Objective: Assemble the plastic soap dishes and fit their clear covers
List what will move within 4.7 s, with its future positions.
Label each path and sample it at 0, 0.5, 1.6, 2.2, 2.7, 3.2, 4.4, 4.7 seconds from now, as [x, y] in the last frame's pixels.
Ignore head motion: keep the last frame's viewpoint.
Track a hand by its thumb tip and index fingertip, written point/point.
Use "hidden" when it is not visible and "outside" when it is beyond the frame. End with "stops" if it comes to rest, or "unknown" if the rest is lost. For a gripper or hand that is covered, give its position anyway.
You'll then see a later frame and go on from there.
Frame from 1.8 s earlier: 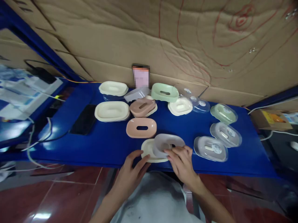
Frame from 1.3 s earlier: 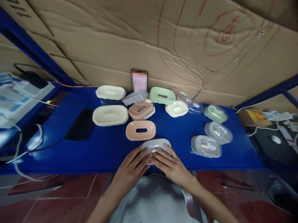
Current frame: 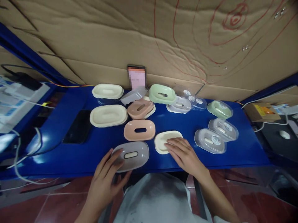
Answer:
cream soap dish base: [131, 156] [149, 162] hidden hidden hidden hidden hidden hidden
lavender slotted soap tray: [131, 155] [149, 162] [156, 158] [155, 159] [155, 158] [222, 141] [243, 138] [243, 138]
clear cover with sticker: [185, 94] [188, 95] [157, 157] [156, 158] [156, 157] [223, 139] [244, 136] [244, 136]
cream soap dish base: [168, 142] [178, 133] [178, 133] [178, 133] [178, 133] [178, 133] [143, 154] [146, 152]
pink slotted soap tray: [139, 130] [139, 130] [139, 130] [139, 130] [139, 130] [139, 130] [155, 130] [151, 146]
left hand: [126, 168]/[125, 164] [143, 174]/[144, 169] [153, 172]/[148, 151] [153, 171]/[148, 151] [153, 172]/[148, 151] [172, 170]/[172, 148] [136, 166]/[136, 153] [147, 156]/[151, 145]
right hand: [172, 153]/[163, 146] [183, 102]/[185, 89] [169, 167]/[158, 165] [162, 172]/[154, 159] [163, 166]/[153, 162] [214, 153]/[234, 146] [163, 143]/[158, 136] [163, 158]/[153, 154]

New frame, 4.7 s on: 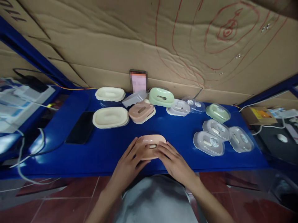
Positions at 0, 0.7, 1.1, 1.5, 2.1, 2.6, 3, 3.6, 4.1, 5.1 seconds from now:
cream soap dish base: [146, 152] [152, 146] [152, 146] [152, 147] [151, 149] hidden hidden hidden hidden hidden
pink slotted soap tray: [151, 147] [151, 146] [151, 147] [151, 147] [151, 149] [148, 153] [149, 155] [183, 125] stops
clear cover with sticker: hidden hidden hidden hidden [153, 132] [148, 152] [149, 153] [184, 123] stops
pink slotted soap tray: [141, 111] [141, 111] [141, 111] [141, 111] [143, 124] [140, 126] [140, 126] [142, 130] [143, 138] [154, 140]
cream soap dish base: [149, 116] [149, 116] [149, 116] [149, 116] [149, 116] [149, 116] [149, 116] [148, 138] [151, 145] [155, 140]
lavender slotted soap tray: [135, 98] [135, 98] [139, 96] [141, 95] [139, 104] stops
left hand: [147, 157]/[151, 145] [144, 125]/[148, 117] [145, 107]/[147, 100] [151, 107]/[149, 98] [149, 136]/[151, 134] [147, 167]/[149, 153] [146, 169]/[148, 156] [142, 143]/[144, 137] [140, 152]/[144, 147] [154, 111]/[159, 102]
right hand: [163, 159]/[153, 154] [163, 159]/[156, 150] [164, 158]/[158, 151] [164, 158]/[158, 152] [163, 157]/[166, 139] [161, 162]/[156, 152] [159, 163]/[151, 154] [168, 153]/[165, 140] [161, 153]/[161, 138] [165, 150]/[163, 143]

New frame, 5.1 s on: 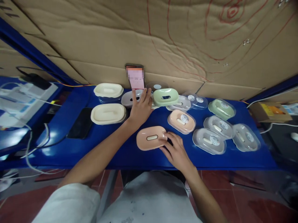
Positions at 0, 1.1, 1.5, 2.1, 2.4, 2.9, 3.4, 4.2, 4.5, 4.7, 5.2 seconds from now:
pink slotted soap tray: [151, 138] [151, 139] [152, 139] [153, 143] [153, 144] [229, 130] [221, 123] stops
clear cover with sticker: hidden [152, 137] [153, 137] [154, 144] [154, 146] [230, 130] [222, 122] stops
lavender slotted soap tray: [180, 103] [180, 103] [180, 103] [180, 103] [180, 103] [180, 103] [180, 103] [176, 103] [166, 103] [171, 119] [170, 140]
cream soap dish base: [177, 108] [177, 108] [177, 108] [177, 108] [177, 108] [177, 108] [177, 108] [177, 108] [159, 113] [160, 114] [159, 119]
cream soap dish base: [155, 105] [155, 105] [155, 105] [155, 105] [155, 105] [150, 119] [149, 121] [145, 119] [130, 130] stops
left hand: [152, 107]/[157, 98] [149, 154]/[147, 142] [151, 150]/[149, 138] [151, 153]/[154, 141] [150, 156]/[154, 142] [155, 133]/[165, 124] [154, 129]/[155, 126] [149, 126]/[155, 122] [154, 127]/[160, 119] [157, 130]/[161, 123] [154, 130]/[156, 129]
right hand: [162, 148]/[159, 141] [163, 149]/[160, 137] [162, 149]/[160, 139] [160, 153]/[155, 139] [160, 154]/[154, 141] [222, 140]/[240, 130] [179, 126]/[176, 117] [173, 108]/[171, 105] [171, 110]/[170, 107] [181, 132]/[178, 126] [164, 152]/[159, 150]

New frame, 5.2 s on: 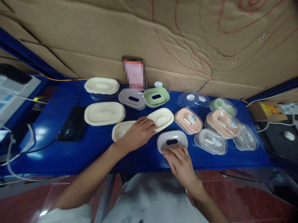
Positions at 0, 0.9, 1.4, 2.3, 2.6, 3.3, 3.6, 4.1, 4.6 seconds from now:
lavender slotted soap tray: [172, 142] [160, 139] [152, 148] [157, 148] [158, 147] [161, 150] [161, 153] [161, 155] [166, 100]
cream soap dish base: [160, 120] [151, 151] [152, 148] hidden hidden hidden hidden hidden hidden
clear cover with sticker: [158, 85] [158, 85] [158, 85] [157, 154] [164, 160] [162, 151] [162, 153] [161, 155] [166, 98]
left hand: [155, 132]/[157, 131] [148, 159]/[150, 147] [148, 162]/[151, 151] [150, 159]/[147, 136] [151, 160]/[150, 138] [155, 165]/[152, 140] [155, 171]/[150, 141] [155, 166]/[154, 145] [164, 111]/[156, 88]
right hand: [166, 155]/[161, 153] [171, 153]/[159, 147] [166, 117]/[157, 109] [166, 157]/[159, 146] [178, 153]/[170, 145] [167, 163]/[165, 145] [165, 167]/[162, 150] [165, 168]/[162, 155] [172, 160]/[168, 148]

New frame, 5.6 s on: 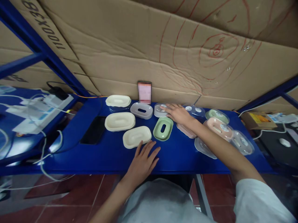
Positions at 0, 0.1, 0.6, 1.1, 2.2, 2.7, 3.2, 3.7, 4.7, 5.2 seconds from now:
green slotted soap tray: [163, 128] [163, 128] [163, 127] [163, 134] [169, 146] [155, 145] [157, 143] [158, 143] [156, 144] [168, 104]
cream soap dish base: [137, 137] [137, 137] [137, 142] [137, 143] [156, 150] [156, 146] [159, 145] [160, 145] hidden hidden
clear cover with sticker: [189, 110] [189, 110] [189, 110] [189, 110] [189, 110] [189, 110] [188, 110] [178, 117] [157, 142] [169, 103]
left hand: [156, 156]/[160, 148] [150, 151]/[153, 140] [163, 144]/[164, 140] [136, 153]/[139, 144] [151, 159]/[155, 151] [150, 157]/[152, 146] [152, 155]/[155, 145] [152, 154]/[154, 141] [153, 154]/[152, 137] [152, 153]/[154, 141]
right hand: [167, 115]/[161, 108] [169, 114]/[163, 106] [169, 114]/[164, 106] [170, 147]/[161, 142] [172, 158]/[168, 146] [184, 128]/[172, 123] [191, 117]/[181, 106] [178, 127]/[174, 109] [159, 157]/[153, 143] [169, 111]/[168, 98]

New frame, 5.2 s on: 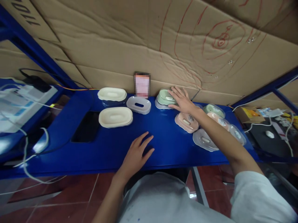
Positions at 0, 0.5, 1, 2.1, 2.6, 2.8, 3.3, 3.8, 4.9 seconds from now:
cream soap dish base: [115, 116] [116, 114] [138, 127] [162, 145] [165, 146] [163, 146] hidden hidden hidden
lavender slotted soap tray: hidden hidden hidden [133, 130] [165, 145] [163, 145] [159, 142] [159, 141] [194, 104]
clear cover with sticker: [194, 106] [193, 106] [173, 133] [177, 127] [177, 127] [179, 125] [160, 139] [161, 139] [195, 103]
lavender slotted soap tray: [139, 105] [139, 105] [139, 105] [139, 105] [139, 105] [139, 105] [139, 105] [139, 105] [147, 124]
left hand: [152, 147]/[153, 136] [122, 128]/[119, 116] [131, 137]/[133, 134] [130, 143]/[133, 137] [161, 156]/[166, 151] [157, 157]/[162, 151] [155, 152]/[152, 133] [154, 152]/[152, 135] [139, 124]/[146, 119]
right hand: [169, 104]/[168, 90] [193, 113]/[188, 102] [175, 143]/[171, 122] [171, 147]/[166, 137] [173, 156]/[167, 147] [176, 147]/[175, 133] [170, 154]/[161, 147] [168, 153]/[159, 147] [196, 103]/[192, 97]

